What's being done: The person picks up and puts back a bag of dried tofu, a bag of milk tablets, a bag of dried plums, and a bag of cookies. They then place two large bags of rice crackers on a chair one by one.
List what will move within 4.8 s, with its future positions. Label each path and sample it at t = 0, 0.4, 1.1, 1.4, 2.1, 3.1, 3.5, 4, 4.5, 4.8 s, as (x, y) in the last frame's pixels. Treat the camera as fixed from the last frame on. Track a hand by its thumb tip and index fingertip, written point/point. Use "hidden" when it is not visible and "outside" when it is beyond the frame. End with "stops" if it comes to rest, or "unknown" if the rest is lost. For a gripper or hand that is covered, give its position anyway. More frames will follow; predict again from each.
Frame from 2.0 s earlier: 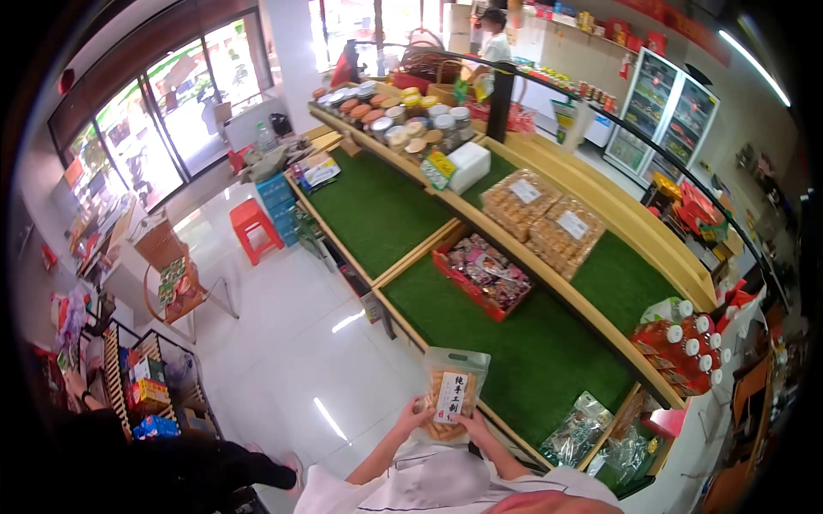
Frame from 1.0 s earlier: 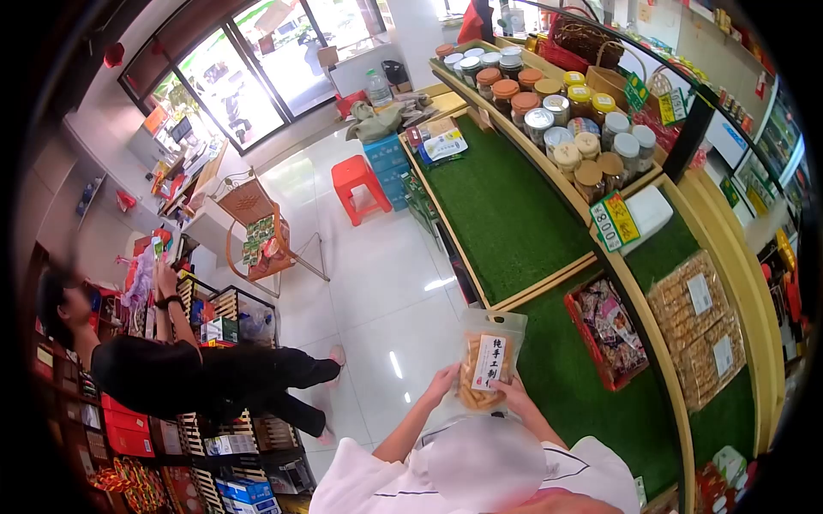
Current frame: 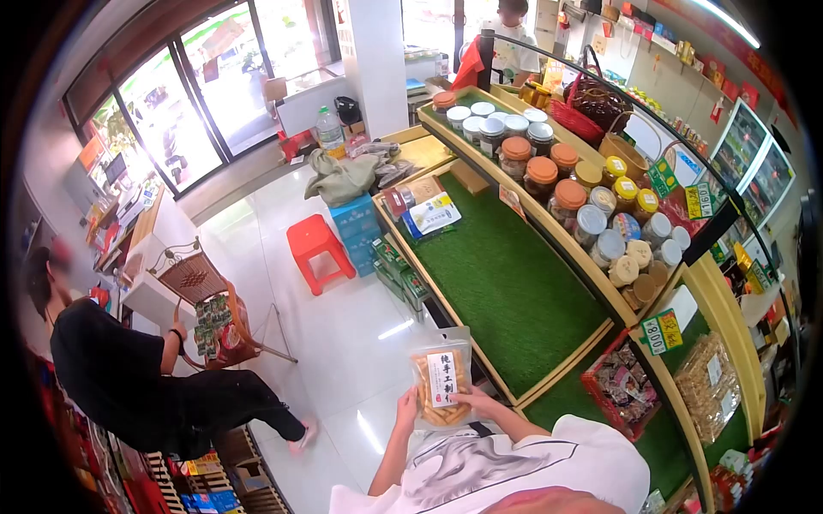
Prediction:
clear cookie pouch with white label: (442, 377) (446, 329) (480, 293) (471, 260) (458, 254) stops
left hand: (416, 389)/(425, 390) (427, 334)/(427, 336) (461, 292)/(458, 289) (449, 261)/(451, 257) (419, 269)/(420, 257) (491, 432)/(492, 429) (530, 450)/(526, 448) (555, 471)/(551, 468) outside/(588, 513) outside
right hand: (453, 397)/(451, 389) (451, 340)/(448, 337) (471, 302)/(475, 302) (459, 268)/(471, 273) (442, 315)/(451, 316) (444, 470)/(442, 471) (494, 503)/(489, 504) outside outside outside

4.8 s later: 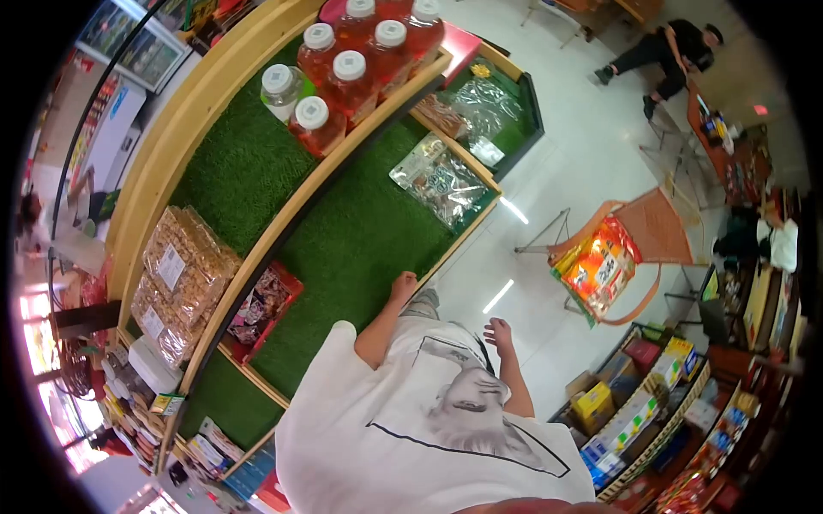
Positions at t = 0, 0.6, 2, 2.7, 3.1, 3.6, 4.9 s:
clear snack bag with green label: (444, 182) (434, 178) (444, 197) (409, 277) (378, 390) (334, 424) (209, 447)
left hand: (414, 278)/(415, 278) (441, 207)/(439, 216) (447, 208)/(434, 210) (417, 304)/(411, 296) (388, 415)/(385, 402) (347, 441)/(348, 439) (215, 455)/(205, 454)
right hand: (492, 318)/(491, 317) (476, 189)/(478, 173) (465, 185)/(465, 187) (425, 266)/(426, 262) (378, 389)/(378, 387) (329, 416)/(325, 413) (222, 455)/(220, 444)

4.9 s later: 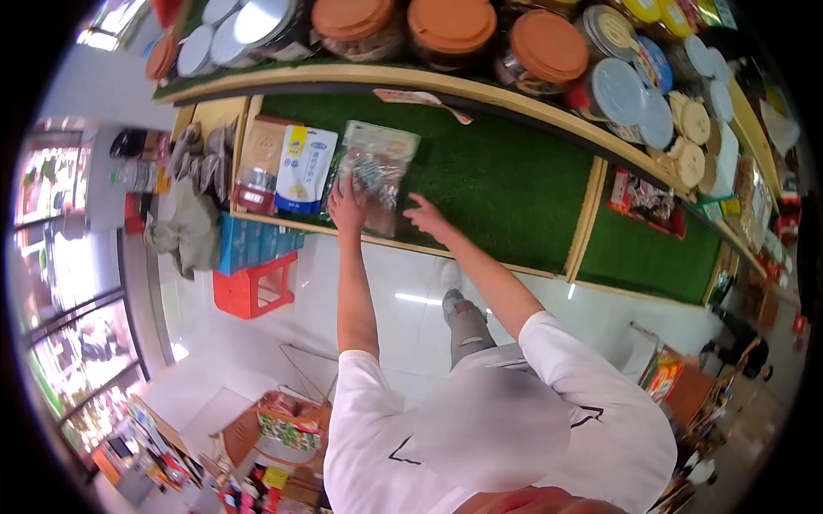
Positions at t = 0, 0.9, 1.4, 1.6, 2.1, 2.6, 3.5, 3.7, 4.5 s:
large orange-red rice cracker bag: (665, 375) (665, 375) (665, 375) (665, 375) (665, 375) (665, 375) (659, 380) (665, 381) (685, 380)
left hand: (366, 196)/(346, 174) (490, 280)/(481, 271) (593, 378)/(593, 368) (606, 372)/(605, 363) (605, 338)/(599, 332) (664, 360)/(660, 355) (673, 375)/(674, 365) (674, 375)/(675, 364) (694, 385)/(696, 375)
right hand: (404, 214)/(409, 196) (555, 354)/(551, 350) (578, 432)/(576, 429) (567, 431)/(563, 426) (612, 422)/(608, 420) (638, 414)/(634, 412) (659, 395)/(656, 397) (673, 397)/(669, 397) (689, 399)/(686, 396)

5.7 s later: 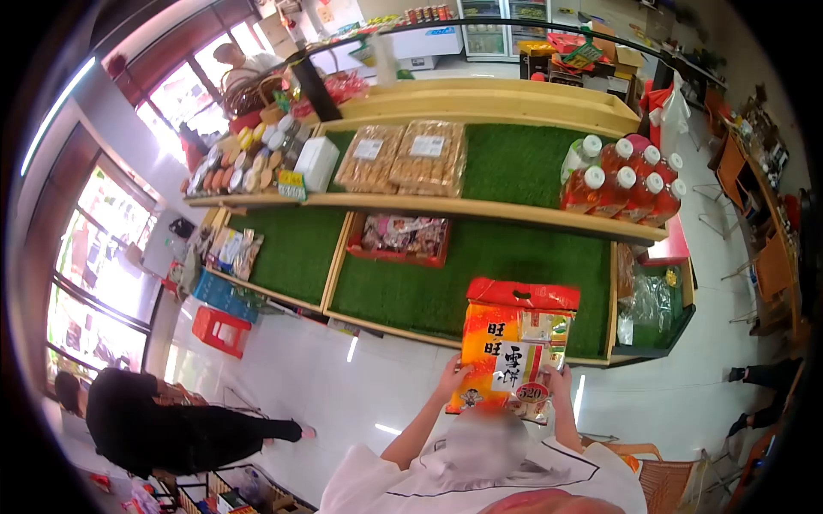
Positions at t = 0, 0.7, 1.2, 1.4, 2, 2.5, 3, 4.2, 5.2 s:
large orange-red rice cracker bag: (513, 351) (548, 302) (548, 302) (549, 299) (551, 291) stops
large yellow rice cracker bag: (612, 471) (612, 471) (612, 471) (612, 471) (612, 471) (612, 471) (612, 471) (608, 493) (605, 500)
left hand: (471, 366)/(466, 354) (530, 292)/(526, 287) (514, 332)/(507, 326) (517, 336)/(511, 328) (508, 344)/(508, 332) (526, 408)/(524, 394) (586, 476)/(593, 465) (595, 476)/(604, 467) (586, 481)/(592, 469)
right hand: (547, 366)/(553, 361) (580, 298)/(589, 290) (565, 327)/(580, 317) (554, 339)/(559, 337) (490, 484)/(483, 488) (568, 494)/(567, 491) outside (585, 512)/outside outside

